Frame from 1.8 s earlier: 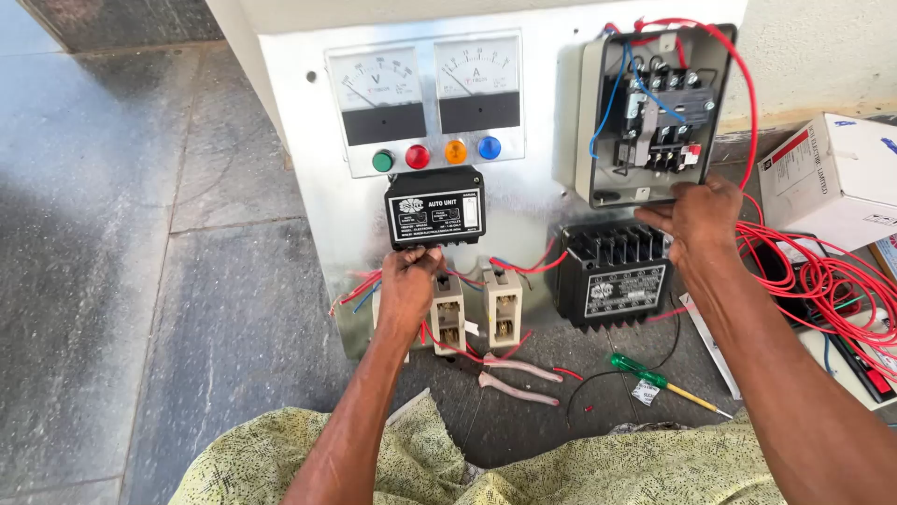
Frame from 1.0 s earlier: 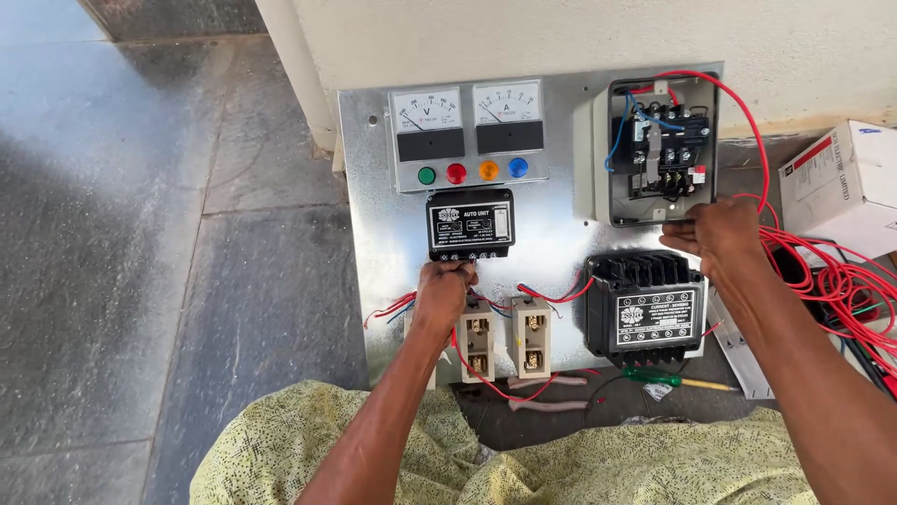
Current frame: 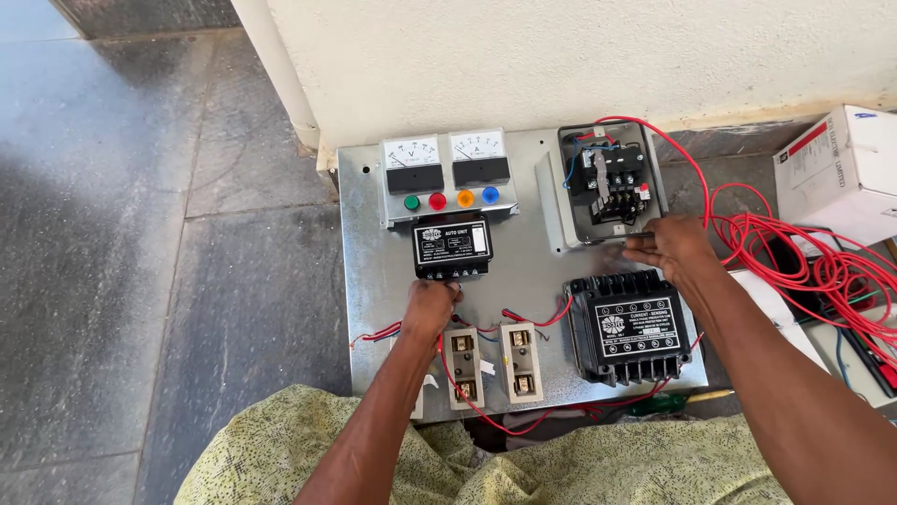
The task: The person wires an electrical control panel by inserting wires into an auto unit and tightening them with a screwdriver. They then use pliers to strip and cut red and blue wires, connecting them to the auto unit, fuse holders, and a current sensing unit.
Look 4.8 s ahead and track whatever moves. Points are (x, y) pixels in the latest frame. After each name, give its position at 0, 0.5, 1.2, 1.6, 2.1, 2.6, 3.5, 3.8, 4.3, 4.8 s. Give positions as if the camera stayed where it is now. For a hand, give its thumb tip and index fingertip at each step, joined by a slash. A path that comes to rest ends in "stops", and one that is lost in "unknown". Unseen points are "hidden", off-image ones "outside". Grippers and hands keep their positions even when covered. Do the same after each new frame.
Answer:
metal electrical control panel: (512, 267) (511, 281) (499, 288) stops
green-handled screwdriver: (683, 400) (683, 400) (683, 400) (683, 400) hidden hidden (554, 340) (526, 314) (489, 314) (489, 314)
left hand: (454, 285)/(459, 299) (458, 292)/(452, 290) (458, 297)/(451, 299) (459, 290)/(461, 291) (466, 300)/(459, 305) (452, 301)/(454, 299) (451, 305)/(462, 286) (455, 302)/(462, 282) (455, 305)/(464, 286) (453, 314)/(460, 295)
right hand: (653, 222)/(644, 227) (648, 247)/(658, 228) (640, 391)/(643, 398) (655, 420)/(660, 422) (636, 441)/(633, 409) (635, 418)/(607, 376) (585, 260)/(586, 256) (528, 258)/(538, 237) (529, 418)/(524, 413) (523, 450)/(519, 429)

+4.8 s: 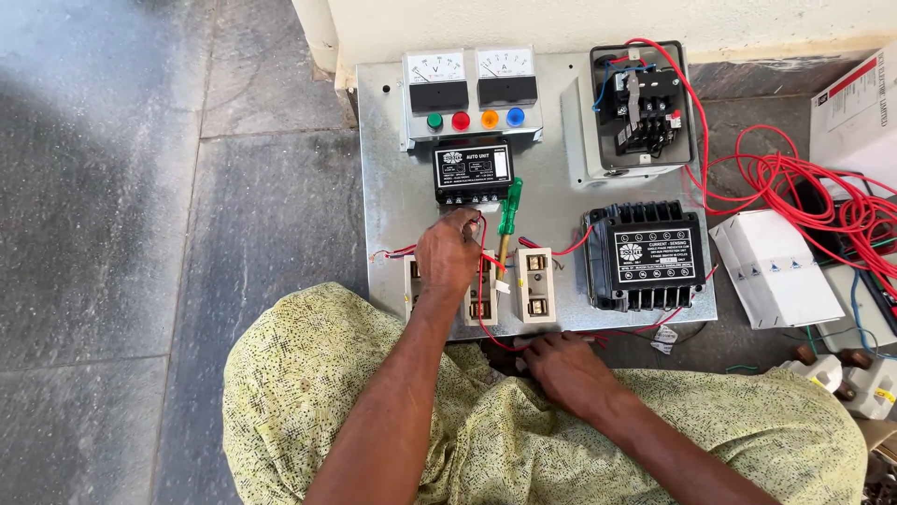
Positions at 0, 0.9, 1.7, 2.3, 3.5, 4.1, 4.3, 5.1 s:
pink-handled pliers: (516, 358) (602, 247) (564, 217) (551, 207) (538, 208) stops
right hand: (529, 365)/(526, 347) (633, 263)/(586, 260) (571, 207)/(562, 212) (550, 224)/(573, 205) (490, 221)/(492, 210) (497, 214)/(498, 209) (497, 215)/(500, 210) (494, 217)/(498, 218)

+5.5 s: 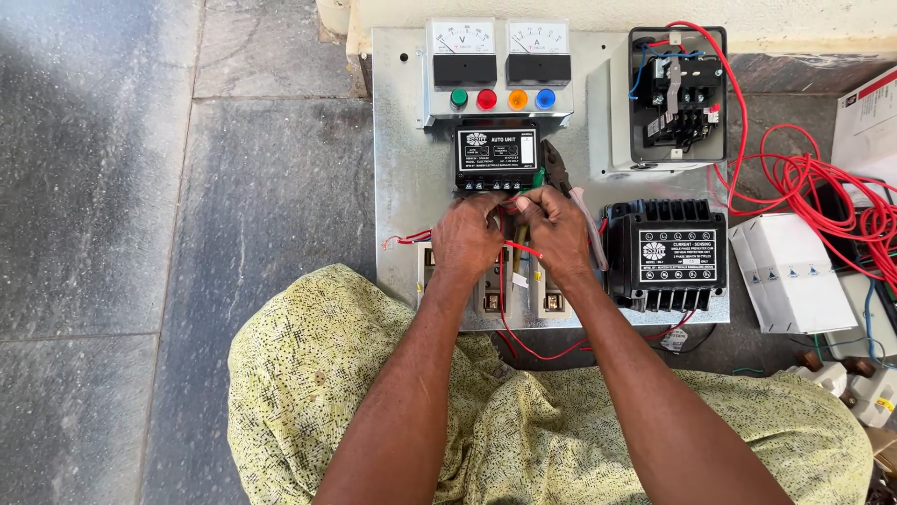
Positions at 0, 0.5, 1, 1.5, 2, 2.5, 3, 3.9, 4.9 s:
right hand: (519, 202)/(516, 208) (516, 203)/(512, 207) (515, 207)/(512, 209) (513, 211)/(510, 213) (516, 208)/(511, 204) (510, 214)/(506, 205) (586, 197)/(572, 185) (527, 249)/(528, 245) (544, 224)/(578, 192)

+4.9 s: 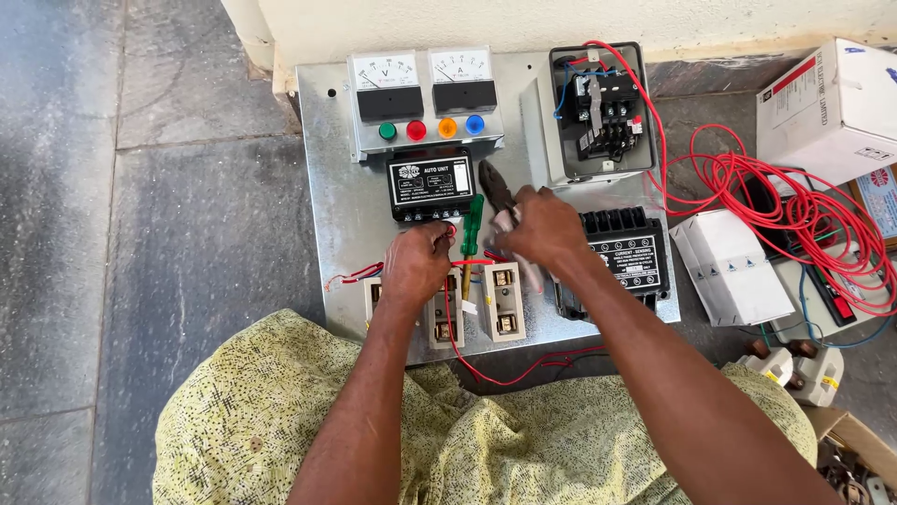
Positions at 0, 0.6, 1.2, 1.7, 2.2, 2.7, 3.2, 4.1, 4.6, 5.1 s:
pink-handled pliers: (510, 220) (554, 241) (534, 236) (528, 251) (523, 252) (528, 255) (530, 247) (523, 229) (525, 233) (541, 223)
right hand: (495, 246)/(525, 211) (550, 238)/(527, 232) (528, 275)/(519, 250) (565, 270)/(550, 239) (564, 269)/(553, 244) (578, 264)/(553, 241) (576, 256)/(546, 236) (575, 231)/(534, 220) (566, 241)/(545, 230) (585, 234)/(559, 225)

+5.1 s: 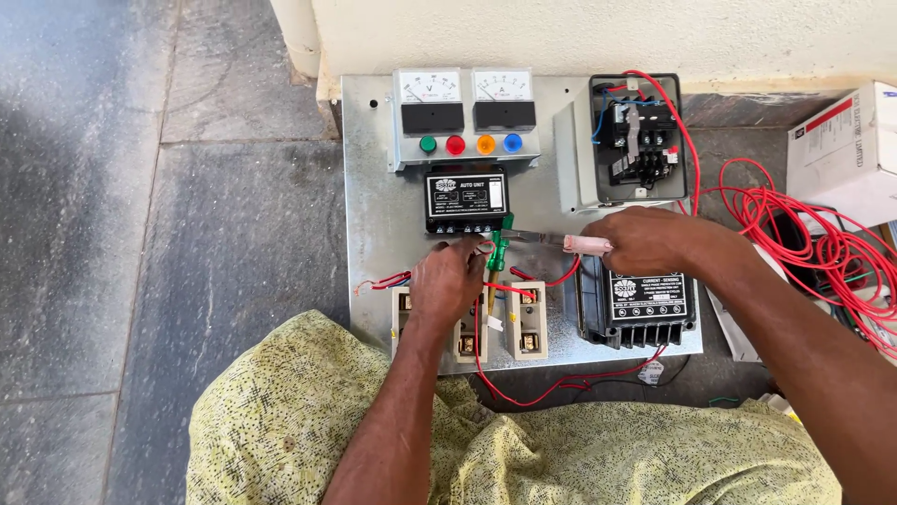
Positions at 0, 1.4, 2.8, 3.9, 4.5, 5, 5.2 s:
pink-handled pliers: (572, 243) (562, 244) (558, 243) (552, 247) (539, 250) stops
left hand: (481, 260)/(479, 242) (481, 258)/(470, 249) (478, 259)/(475, 245) (481, 272)/(475, 246) (474, 278)/(475, 254) stops
right hand: (615, 257)/(587, 245) (608, 257)/(579, 245) (608, 255)/(565, 240) (590, 270)/(567, 248) (573, 272)/(556, 256) (570, 274)/(553, 259) (560, 266)/(546, 255)

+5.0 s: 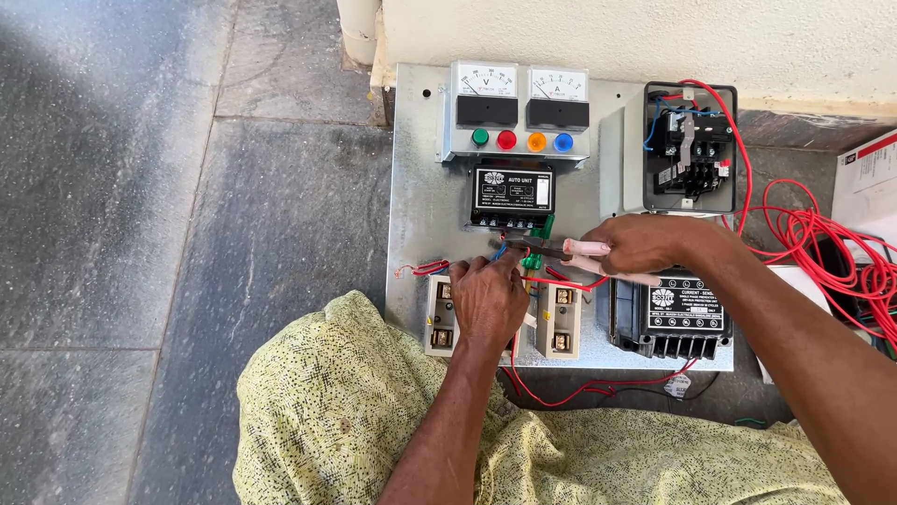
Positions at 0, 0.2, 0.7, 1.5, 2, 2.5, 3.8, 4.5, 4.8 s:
pink-handled pliers: (572, 252) (572, 251) (570, 254) (570, 252) (609, 251) (605, 242) (580, 232) (580, 232) (587, 212)
left hand: (511, 272)/(519, 250) (510, 273)/(519, 250) (515, 267)/(517, 254) (518, 256)/(515, 256) (503, 265)/(507, 249) (480, 268)/(491, 233) (489, 266)/(499, 254) (493, 281)/(505, 271) (494, 281)/(504, 274)
right hand: (610, 276)/(591, 261) (599, 267)/(584, 257) (608, 269)/(562, 250) (615, 272)/(560, 241) (638, 267)/(602, 251) (601, 253)/(604, 247) (606, 262)/(585, 261) (598, 299)/(571, 267) (595, 275)/(570, 258)

